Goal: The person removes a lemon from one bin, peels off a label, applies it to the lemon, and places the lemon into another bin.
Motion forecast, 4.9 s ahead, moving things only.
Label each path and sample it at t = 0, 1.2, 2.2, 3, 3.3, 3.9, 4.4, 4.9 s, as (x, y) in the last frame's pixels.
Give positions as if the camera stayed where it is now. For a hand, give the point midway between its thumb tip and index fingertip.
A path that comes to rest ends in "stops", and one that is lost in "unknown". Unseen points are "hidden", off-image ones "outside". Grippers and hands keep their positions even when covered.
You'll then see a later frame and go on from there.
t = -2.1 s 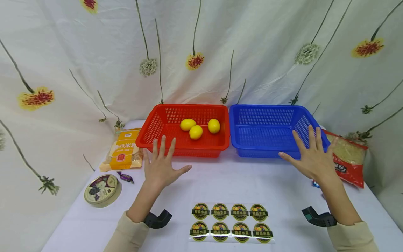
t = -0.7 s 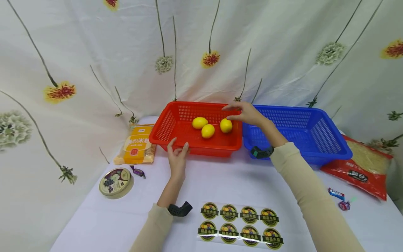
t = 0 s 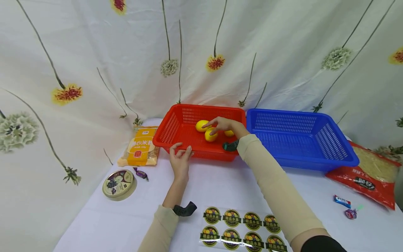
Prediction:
yellow lemon: (211, 135) (220, 127) (249, 189) (250, 184) stops
round black and gold sticker: (212, 216) (212, 216) (212, 216) (212, 216) (212, 216) (212, 210) (213, 211) (250, 198)
left hand: (178, 145) (179, 145) (180, 145) (202, 205) (201, 208) (199, 201) (198, 200) (216, 181)
right hand: (199, 131) (208, 127) (236, 186) (219, 196) (208, 202) (206, 203) (209, 203) (245, 193)

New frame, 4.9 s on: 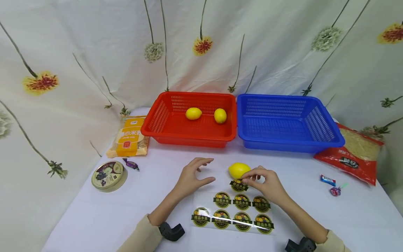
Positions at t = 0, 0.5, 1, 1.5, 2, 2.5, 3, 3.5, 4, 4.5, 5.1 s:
round black and gold sticker: (239, 185) (247, 174) (242, 171) (241, 171) (241, 170) (241, 171) (241, 173) (241, 174) (239, 175) stops
left hand: (206, 170) (229, 169) (230, 171) (230, 171) (230, 171) (230, 172) (229, 172) (228, 168) (227, 169) (226, 167) (232, 173)
right hand: (234, 180) (241, 166) (235, 164) (234, 166) (232, 171) (232, 171) (232, 173) (232, 173) (235, 170) (236, 171) (240, 168)

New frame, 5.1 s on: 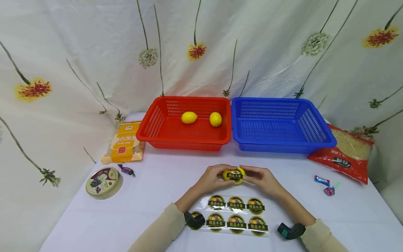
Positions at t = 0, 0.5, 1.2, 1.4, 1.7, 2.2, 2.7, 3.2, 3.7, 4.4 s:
yellow lemon: (234, 176) (235, 176) (258, 136) (277, 111) (287, 118) (285, 134) stops
round black and gold sticker: (234, 175) (235, 176) (259, 136) (280, 111) (290, 117) (287, 132) stops
left hand: (228, 176) (229, 176) (252, 137) (272, 112) (282, 116) (279, 130) (266, 120) (169, 134) (161, 138) (160, 139)
right hand: (236, 170) (290, 143) (297, 139) (297, 139) (297, 139) (297, 139) (297, 138) (266, 129) (204, 112) (203, 118)

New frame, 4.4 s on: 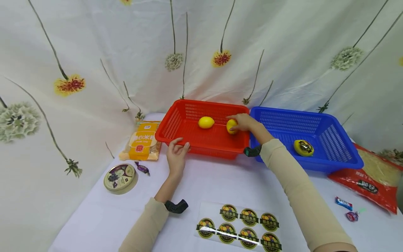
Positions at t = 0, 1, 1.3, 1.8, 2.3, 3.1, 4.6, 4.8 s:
yellow lemon: (232, 126) (229, 135) (229, 136) (227, 127) (246, 171) (247, 188) (248, 184) (248, 184)
left hand: (178, 141) (178, 141) (178, 142) (178, 141) (178, 140) (197, 167) (215, 199) (215, 199)
right hand: (221, 124) (219, 132) (218, 134) (218, 127) (236, 169) (238, 185) (226, 203) (227, 203)

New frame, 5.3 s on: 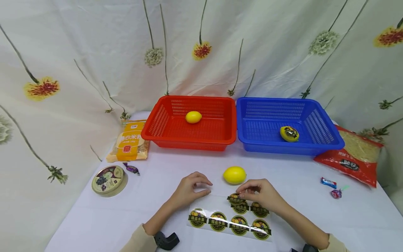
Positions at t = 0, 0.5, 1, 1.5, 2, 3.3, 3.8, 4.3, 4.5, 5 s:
round black and gold sticker: (236, 200) (250, 184) (238, 177) (236, 177) stops
left hand: (204, 187) (224, 173) (227, 176) (226, 176) (226, 177) (224, 176) (224, 171) stops
right hand: (230, 192) (243, 179) (230, 172) (228, 170) (227, 170) unknown

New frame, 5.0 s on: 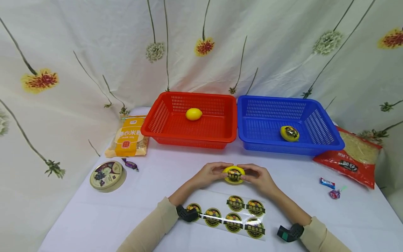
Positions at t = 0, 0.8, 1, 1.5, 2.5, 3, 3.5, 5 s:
yellow lemon: (234, 175) (234, 175) (234, 176) (234, 176) (264, 114) (279, 105) (273, 124) (269, 127)
round black and gold sticker: (234, 176) (234, 174) (234, 175) (235, 176) (265, 115) (281, 105) (275, 124) (269, 125)
left hand: (222, 169) (227, 174) (227, 175) (227, 175) (256, 116) (272, 104) (267, 122) (165, 126)
right hand: (231, 172) (232, 171) (235, 171) (284, 147) (295, 139) (295, 139) (295, 139) (273, 134)

